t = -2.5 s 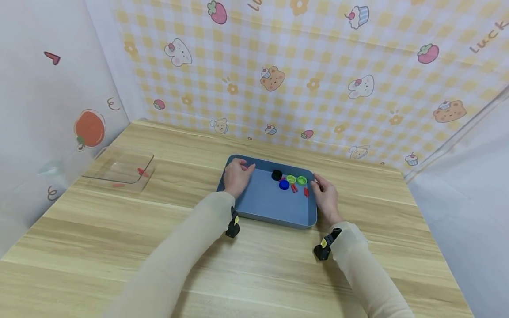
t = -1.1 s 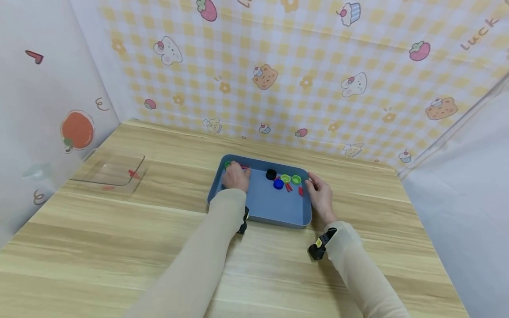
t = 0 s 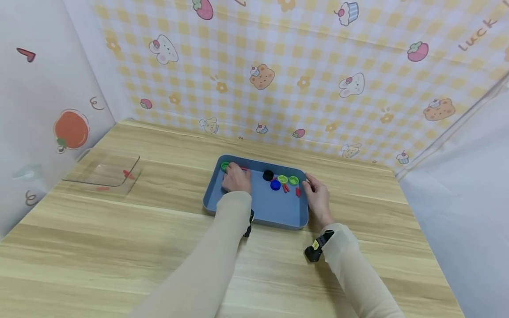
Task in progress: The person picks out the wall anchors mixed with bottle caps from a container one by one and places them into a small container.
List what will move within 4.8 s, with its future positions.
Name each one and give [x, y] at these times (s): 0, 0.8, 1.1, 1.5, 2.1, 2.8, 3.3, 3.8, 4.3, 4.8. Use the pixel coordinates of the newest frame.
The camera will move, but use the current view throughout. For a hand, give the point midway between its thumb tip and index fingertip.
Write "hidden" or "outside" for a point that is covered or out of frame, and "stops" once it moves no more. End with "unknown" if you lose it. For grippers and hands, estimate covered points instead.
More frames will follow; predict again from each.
red wall anchor: [244, 170] [244, 170] [244, 170] [244, 170] [244, 170] [244, 170] [243, 168] [246, 167] [249, 162] [250, 159]
left hand: [238, 168] [239, 168] [238, 168] [238, 168] [238, 169] [239, 171] [241, 169] [246, 167] [252, 162] [253, 160]

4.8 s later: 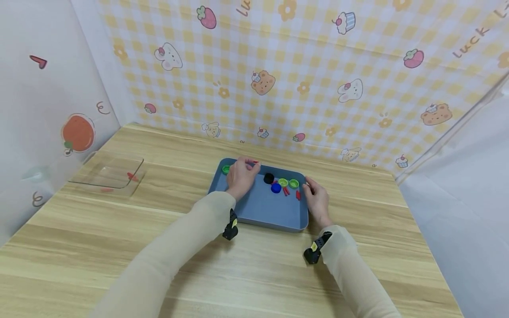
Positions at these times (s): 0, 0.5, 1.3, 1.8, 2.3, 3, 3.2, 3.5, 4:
red wall anchor: [251, 162] [248, 159] [243, 158] [240, 158] [236, 158] [228, 156] [224, 156] [219, 155] [215, 156]
left hand: [254, 162] [249, 160] [243, 158] [239, 158] [236, 158] [227, 156] [223, 156] [217, 155] [214, 156]

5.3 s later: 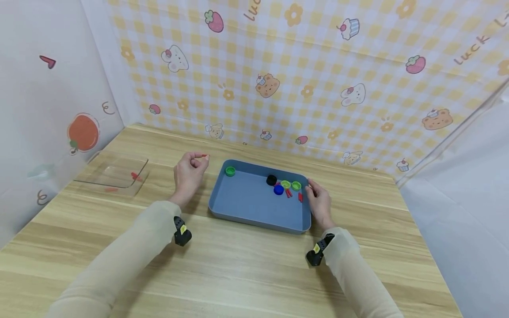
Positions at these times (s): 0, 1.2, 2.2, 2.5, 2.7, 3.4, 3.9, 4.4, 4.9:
red wall anchor: [204, 156] [169, 147] [126, 145] [117, 149] [115, 152] [115, 157] [130, 179] stops
left hand: [200, 156] [165, 147] [120, 146] [111, 148] [110, 151] [113, 159] [109, 162] [175, 147] [239, 161]

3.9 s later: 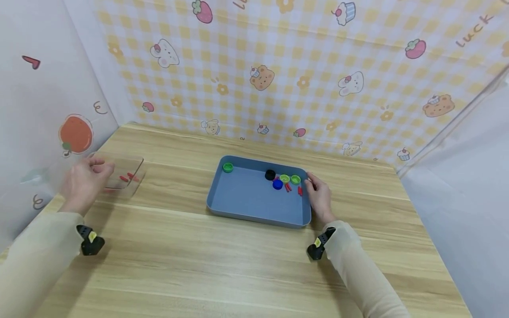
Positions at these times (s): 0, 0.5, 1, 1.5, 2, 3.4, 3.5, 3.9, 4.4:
left hand: [101, 163] [168, 146] [235, 157] [262, 167] [272, 172] [273, 179] stops

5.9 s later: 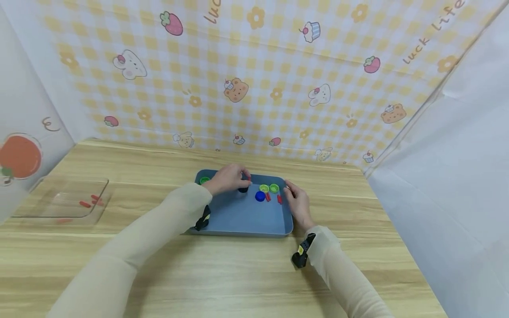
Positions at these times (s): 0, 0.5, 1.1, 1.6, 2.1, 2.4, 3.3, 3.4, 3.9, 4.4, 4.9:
red wall anchor: [250, 181] [245, 177] [232, 174] [224, 174] [220, 175] [216, 174] [198, 172] [196, 172] [180, 171] [169, 170] [151, 168]
left hand: [247, 182] [243, 180] [231, 176] [223, 176] [219, 178] [214, 177] [196, 173] [193, 173] [178, 173] [167, 172] [147, 169]

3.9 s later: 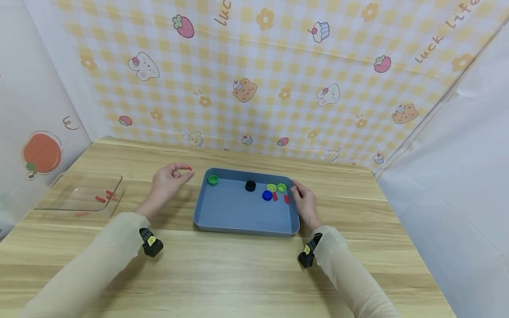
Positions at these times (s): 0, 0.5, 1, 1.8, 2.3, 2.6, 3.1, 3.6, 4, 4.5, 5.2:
red wall anchor: [189, 169] [180, 168] [162, 165] [126, 161] [106, 165] [95, 168] [84, 174] [84, 178] [91, 182] [104, 196] [104, 196]
left hand: [188, 171] [177, 170] [159, 166] [122, 162] [101, 167] [91, 171] [81, 177] [80, 181] [84, 185] [88, 176] [198, 165]

